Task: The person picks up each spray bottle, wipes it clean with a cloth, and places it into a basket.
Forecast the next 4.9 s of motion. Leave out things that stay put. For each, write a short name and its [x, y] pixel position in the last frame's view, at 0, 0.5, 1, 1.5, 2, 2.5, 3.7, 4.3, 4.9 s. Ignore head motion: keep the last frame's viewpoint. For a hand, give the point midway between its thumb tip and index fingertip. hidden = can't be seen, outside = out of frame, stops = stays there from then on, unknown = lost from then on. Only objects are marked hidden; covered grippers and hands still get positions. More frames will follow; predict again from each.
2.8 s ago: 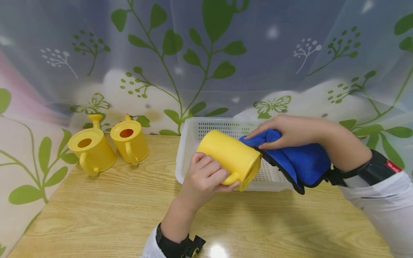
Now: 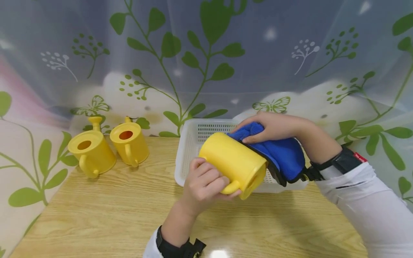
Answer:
yellow watering can: [234, 163] [231, 162] [234, 164] [226, 161] [225, 160] [232, 164] [228, 158] [228, 152] [236, 147]
blue cloth with black trim: [277, 153] [294, 165] [277, 156] [280, 169] [290, 170] [281, 168] [311, 183] [345, 192] [337, 194]
left hand: [231, 183] [228, 181] [231, 184] [224, 180] [223, 179] [230, 183] [219, 165] [212, 152] [213, 143]
right hand: [236, 137] [251, 146] [236, 139] [245, 150] [256, 149] [244, 150] [292, 156] [326, 160] [317, 161]

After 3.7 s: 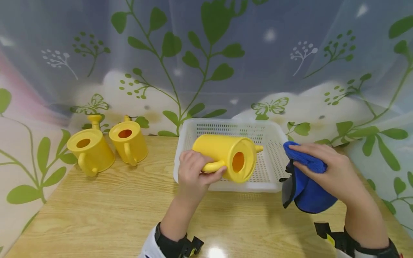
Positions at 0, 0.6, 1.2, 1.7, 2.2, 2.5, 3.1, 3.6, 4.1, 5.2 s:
yellow watering can: [226, 157] [227, 151] [234, 146] [251, 145] [263, 151] [265, 152] [265, 152] [263, 153] [262, 154] [263, 159]
blue cloth with black trim: [308, 182] [341, 192] [334, 193] [334, 193] [328, 193] [328, 193] [327, 193] [326, 193] [328, 193] [330, 193]
left hand: [218, 164] [211, 151] [213, 142] [243, 144] [263, 154] [266, 160] [271, 170] [272, 173] [270, 179] [218, 145]
right hand: [289, 156] [323, 160] [314, 161] [313, 161] [307, 162] [306, 161] [305, 162] [304, 162] [306, 163] [308, 162]

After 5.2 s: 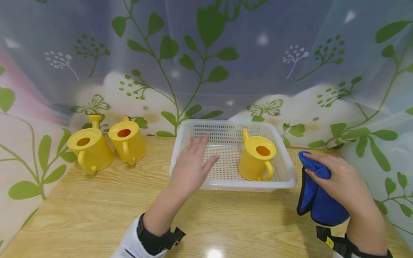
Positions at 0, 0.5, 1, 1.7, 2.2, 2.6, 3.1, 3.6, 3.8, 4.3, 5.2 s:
yellow watering can: [127, 142] [127, 142] [127, 142] [127, 142] [128, 141] [128, 141] [128, 145] [131, 148] [128, 143] [156, 139] [228, 161]
left hand: [213, 145] [142, 138] [134, 145] [131, 148] [134, 152] [135, 152] [134, 148] [128, 145] [125, 141] [136, 135] [205, 145]

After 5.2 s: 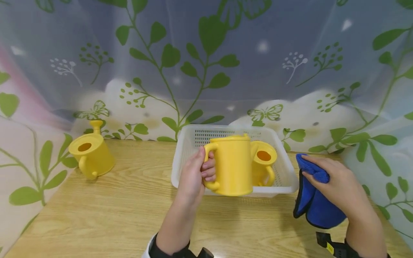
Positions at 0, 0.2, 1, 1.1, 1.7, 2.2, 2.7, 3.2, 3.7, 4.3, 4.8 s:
yellow watering can: [231, 166] [232, 167] [227, 162] [225, 161] [219, 159] [220, 154] [224, 164] [219, 157] [221, 158] [223, 164] [222, 159]
blue cloth with black trim: [317, 193] [317, 191] [260, 173] [251, 170] [241, 162] [245, 179] [242, 155] [239, 175] [242, 176] [245, 158] [242, 182]
right hand: [297, 163] [299, 162] [246, 162] [236, 163] [224, 157] [226, 182] [227, 150] [223, 171] [227, 175] [230, 151] [227, 181]

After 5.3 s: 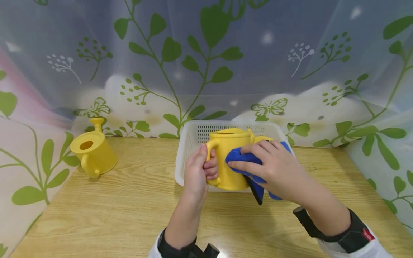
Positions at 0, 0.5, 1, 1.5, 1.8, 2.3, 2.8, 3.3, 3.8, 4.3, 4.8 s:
yellow watering can: [230, 159] [229, 158] [225, 154] [229, 158] [231, 161] [227, 157] [225, 154] [233, 160] [229, 157] [223, 153] [226, 156]
blue cloth with black trim: [253, 170] [254, 155] [251, 179] [256, 167] [260, 154] [253, 167] [255, 182] [265, 156] [262, 163] [262, 183] [260, 166]
left hand: [209, 149] [206, 148] [201, 148] [204, 149] [206, 150] [201, 148] [197, 146] [204, 148] [199, 147] [192, 146] [198, 147]
right hand: [237, 166] [237, 151] [237, 179] [239, 161] [240, 141] [238, 164] [240, 179] [247, 145] [245, 154] [249, 174] [247, 144]

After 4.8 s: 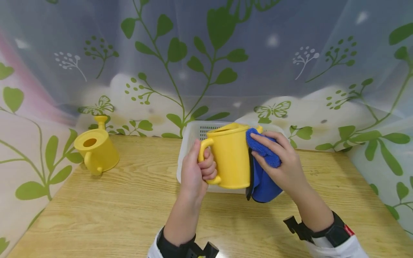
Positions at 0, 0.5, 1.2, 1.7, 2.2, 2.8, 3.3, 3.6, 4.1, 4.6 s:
blue cloth with black trim: [263, 167] [264, 164] [269, 187] [272, 166] [269, 168] [271, 183] [267, 165] [272, 155] [265, 161] [268, 180]
left hand: [202, 147] [200, 147] [194, 146] [203, 149] [198, 148] [195, 147] [201, 149] [202, 149] [198, 149] [193, 148]
right hand: [251, 145] [250, 141] [257, 168] [257, 140] [253, 139] [257, 158] [255, 140] [260, 127] [254, 138] [256, 154]

